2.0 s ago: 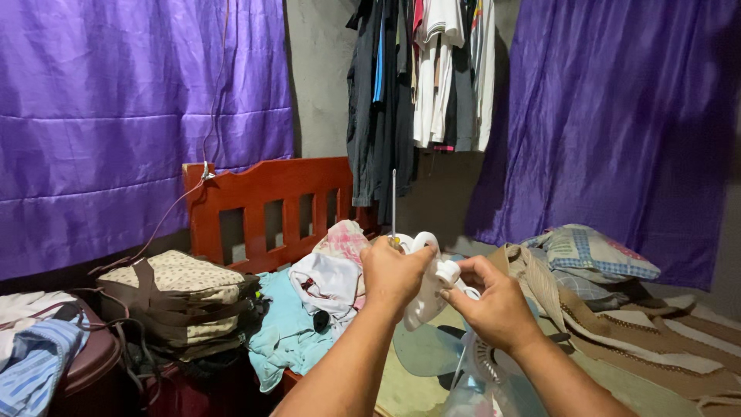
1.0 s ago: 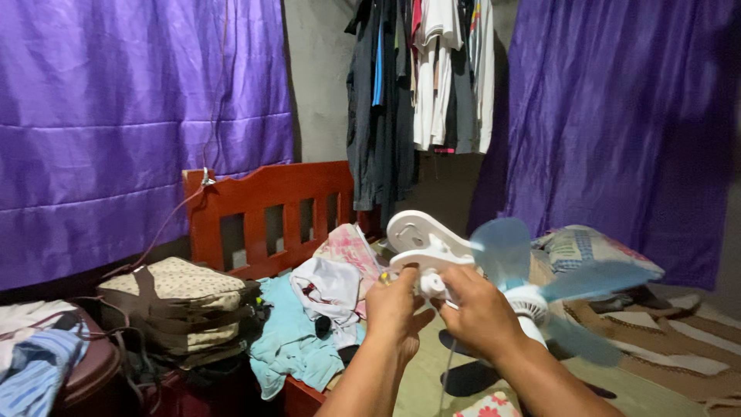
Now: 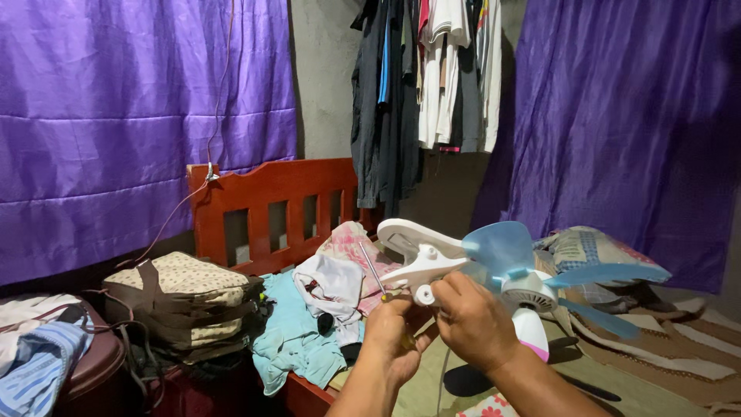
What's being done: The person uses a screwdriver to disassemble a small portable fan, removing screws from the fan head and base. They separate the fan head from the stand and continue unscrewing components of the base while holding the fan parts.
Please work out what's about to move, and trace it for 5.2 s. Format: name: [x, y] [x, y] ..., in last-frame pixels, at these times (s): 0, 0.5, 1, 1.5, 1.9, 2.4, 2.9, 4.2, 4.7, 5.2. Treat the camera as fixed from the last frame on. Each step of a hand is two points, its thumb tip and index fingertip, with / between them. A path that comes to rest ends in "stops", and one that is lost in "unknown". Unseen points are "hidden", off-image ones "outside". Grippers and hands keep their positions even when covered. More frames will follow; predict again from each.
white and pink clip fan with blue blades: [492, 290] [490, 289] [488, 324] [492, 321] stops
yellow-handled screwdriver: [384, 294] [386, 293] [416, 299] [429, 289] [432, 285] [431, 284] [430, 285] [426, 276] [427, 272] [428, 264]
left hand: [411, 296]/[420, 287] [409, 294]/[420, 288] [415, 315]/[404, 301] [421, 309]/[420, 289] [423, 306]/[424, 283] [421, 302]/[423, 285] [420, 304]/[420, 284] [419, 283]/[406, 275] [416, 272]/[404, 274] [404, 264]/[402, 261]
right hand: [438, 307]/[438, 296] [437, 308]/[435, 292] [471, 283]/[475, 278] [478, 272]/[484, 263] [478, 271]/[484, 260] [480, 270]/[484, 261] [477, 272]/[482, 262] [474, 273]/[479, 264] [475, 274]/[488, 261] [479, 273]/[492, 262]

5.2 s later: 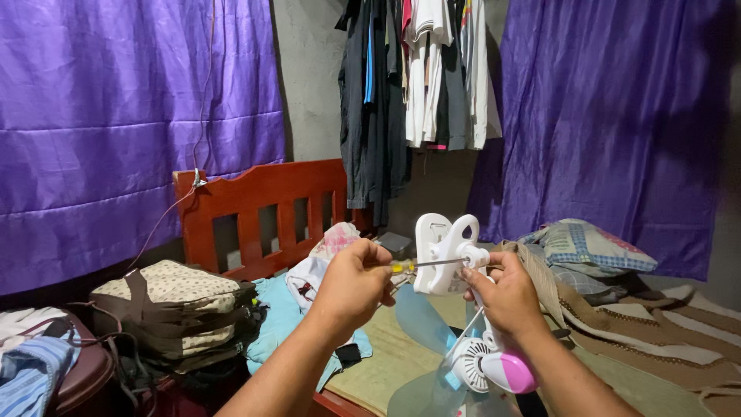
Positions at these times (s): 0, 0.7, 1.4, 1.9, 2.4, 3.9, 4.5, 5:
yellow-handled screwdriver: [413, 266] [414, 269] [417, 260] [416, 258] [413, 256] [407, 273] [409, 280] [407, 287]
left hand: [390, 268]/[388, 265] [393, 258]/[383, 267] [387, 264]/[386, 264] [391, 253]/[388, 262] [388, 249]/[383, 257] [381, 259]/[376, 291] [388, 288]/[378, 288] [397, 293]/[383, 297]

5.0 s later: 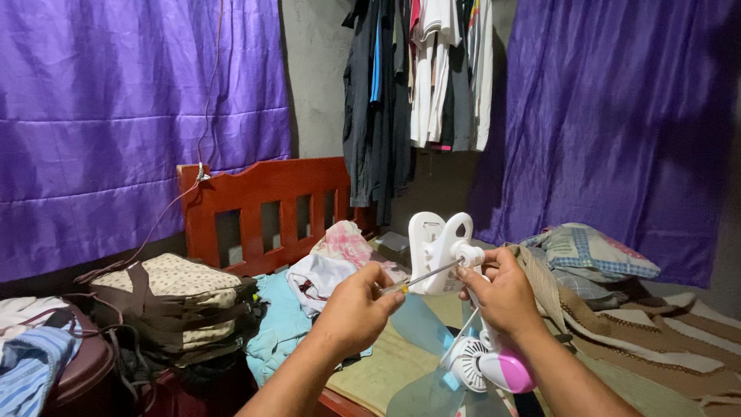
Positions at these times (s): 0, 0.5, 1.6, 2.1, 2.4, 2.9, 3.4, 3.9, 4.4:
white and pink clip fan with blue blades: [480, 321] [479, 321] [442, 326] [458, 339] [453, 339] [449, 339] [433, 350] [394, 330] [423, 321]
yellow-handled screwdriver: [409, 284] [408, 288] [387, 289] [365, 318] [361, 315] [362, 320] [369, 320] [367, 303] [407, 282]
left hand: [399, 289]/[385, 293] [408, 302]/[389, 295] [412, 284]/[406, 274] [389, 306]/[401, 298] [382, 304]/[394, 296] [382, 312]/[400, 301] [391, 312]/[400, 303] [387, 306]/[392, 303] [425, 300]/[431, 304]
right hand: [463, 271]/[474, 260] [460, 269]/[470, 260] [441, 286]/[439, 269] [415, 313]/[415, 287] [407, 314]/[415, 282] [410, 315]/[408, 292] [414, 309]/[414, 290] [405, 291]/[423, 259] [447, 287]/[445, 229]

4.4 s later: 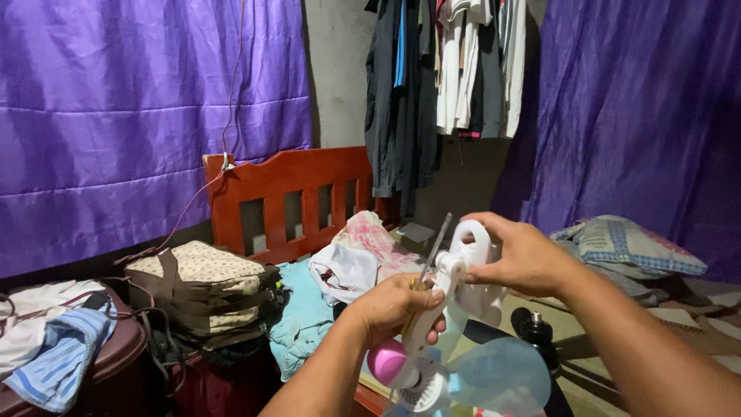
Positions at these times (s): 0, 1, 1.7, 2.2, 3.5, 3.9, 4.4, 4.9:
white and pink clip fan with blue blades: [438, 315] [459, 301] [454, 304] [452, 304] [442, 315] [445, 315] [456, 315] [458, 316]
yellow-handled screwdriver: [423, 276] [439, 309] [453, 323] [458, 322] [424, 267] [418, 262] [420, 259] [445, 267]
left hand: [441, 294]/[447, 299] [450, 319]/[430, 303] [455, 335]/[452, 329] [460, 335]/[461, 316] [453, 288]/[446, 276] [447, 273]/[433, 270] [444, 275]/[440, 269] [455, 285]/[449, 259]
right hand: [464, 281]/[464, 223] [478, 284]/[503, 246] [476, 289]/[504, 253] [476, 288]/[499, 255] [469, 292]/[475, 246] [464, 274]/[453, 278] [472, 265]/[456, 263] [475, 262]/[459, 261]

